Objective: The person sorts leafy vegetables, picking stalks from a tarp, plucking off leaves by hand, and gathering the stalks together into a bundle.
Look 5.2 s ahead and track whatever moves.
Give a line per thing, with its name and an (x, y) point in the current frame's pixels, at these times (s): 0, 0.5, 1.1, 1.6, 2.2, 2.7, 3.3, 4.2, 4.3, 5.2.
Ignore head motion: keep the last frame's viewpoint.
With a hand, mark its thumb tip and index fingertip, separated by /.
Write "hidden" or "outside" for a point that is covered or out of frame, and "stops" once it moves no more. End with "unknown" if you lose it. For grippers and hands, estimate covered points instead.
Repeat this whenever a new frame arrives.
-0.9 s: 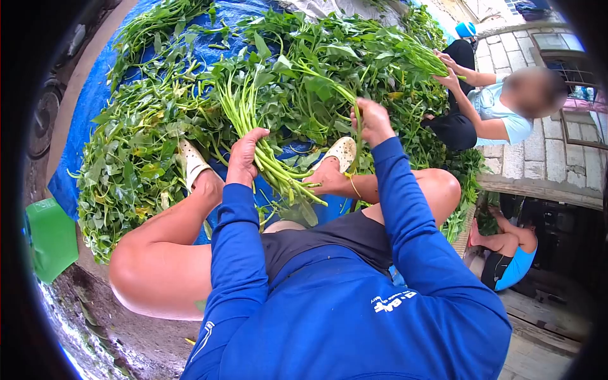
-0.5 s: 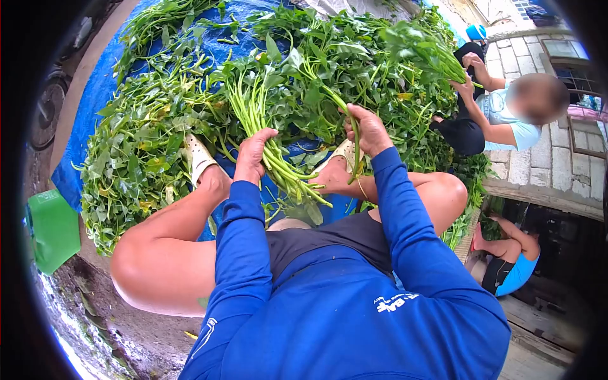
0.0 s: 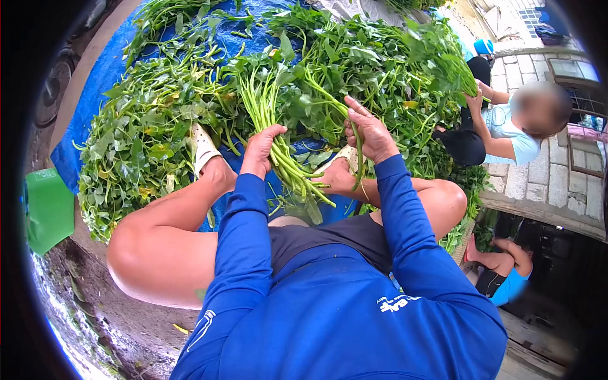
bundle of leafy green stalks: (267, 126) (262, 131) (265, 135) (267, 142) (259, 121) (253, 101) (272, 106) (218, 92) stops
thick leafy green stalk: (331, 99) (322, 118) (323, 86) (276, 136) hidden hidden hidden hidden hidden hidden
green leaf with long stem: hidden hidden hidden hidden hidden hidden (387, 53) (331, 173) (336, 183) hidden
left hand: (283, 129)/(282, 130) (279, 133)/(278, 134) (282, 138)/(280, 140) (273, 138)/(281, 143) (275, 120)/(271, 127) (272, 103)/(269, 113) (283, 117)/(284, 125) (236, 87)/(235, 93) (235, 87)/(233, 94) (237, 91)/(235, 99)
right hand: (350, 112)/(347, 99) (337, 135)/(332, 129) (328, 104)/(331, 93) (279, 151)/(279, 148) (303, 163)/(296, 155) (354, 190)/(346, 177) (325, 74)/(321, 67) (348, 217)/(347, 213) (355, 199)/(355, 196) (311, 204)/(316, 203)

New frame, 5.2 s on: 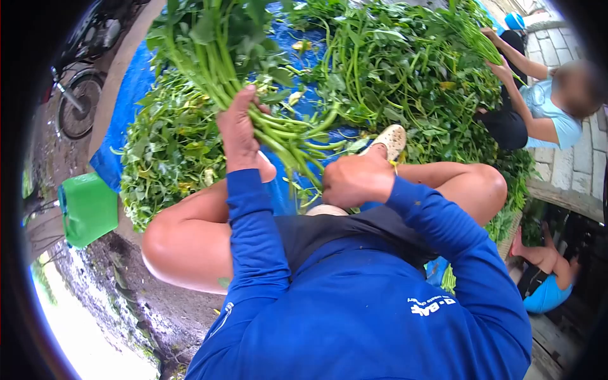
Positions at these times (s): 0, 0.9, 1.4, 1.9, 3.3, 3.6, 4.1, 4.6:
bundle of leafy green stalks: (231, 90) (277, 77) (283, 89) (281, 104) (278, 109) (262, 97) (276, 97) (261, 94)
slender leafy green stalk: hidden (359, 55) (391, 49) (381, 39) hidden hidden hidden hidden
small green leaf: hidden hidden hidden hidden (331, 155) (351, 200) hidden hidden
left hand: (251, 87)/(251, 95) (293, 78)/(292, 84) (298, 85)/(301, 90) (298, 102)/(299, 108) (297, 109)/(299, 112) (278, 96)/(282, 104) (294, 101)/(296, 108) (279, 95)/(283, 99)
right hand: (334, 192)/(342, 191) (363, 75)/(365, 75) (399, 70)/(398, 75) (392, 83)/(388, 71) (339, 156)/(341, 152) (362, 200)/(362, 191) (294, 151)/(293, 149) (344, 204)/(338, 192)

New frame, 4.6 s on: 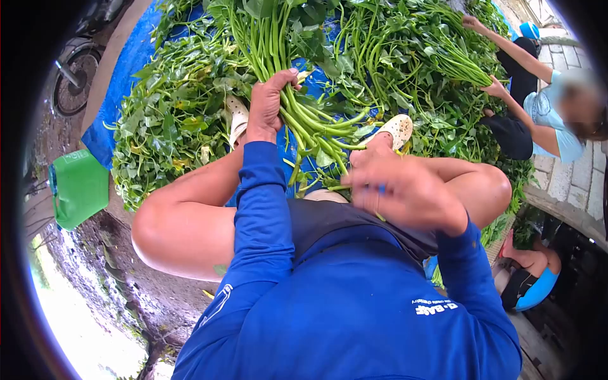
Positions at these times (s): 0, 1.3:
right hand: (360, 195)/(354, 182) (418, 110)/(422, 96)

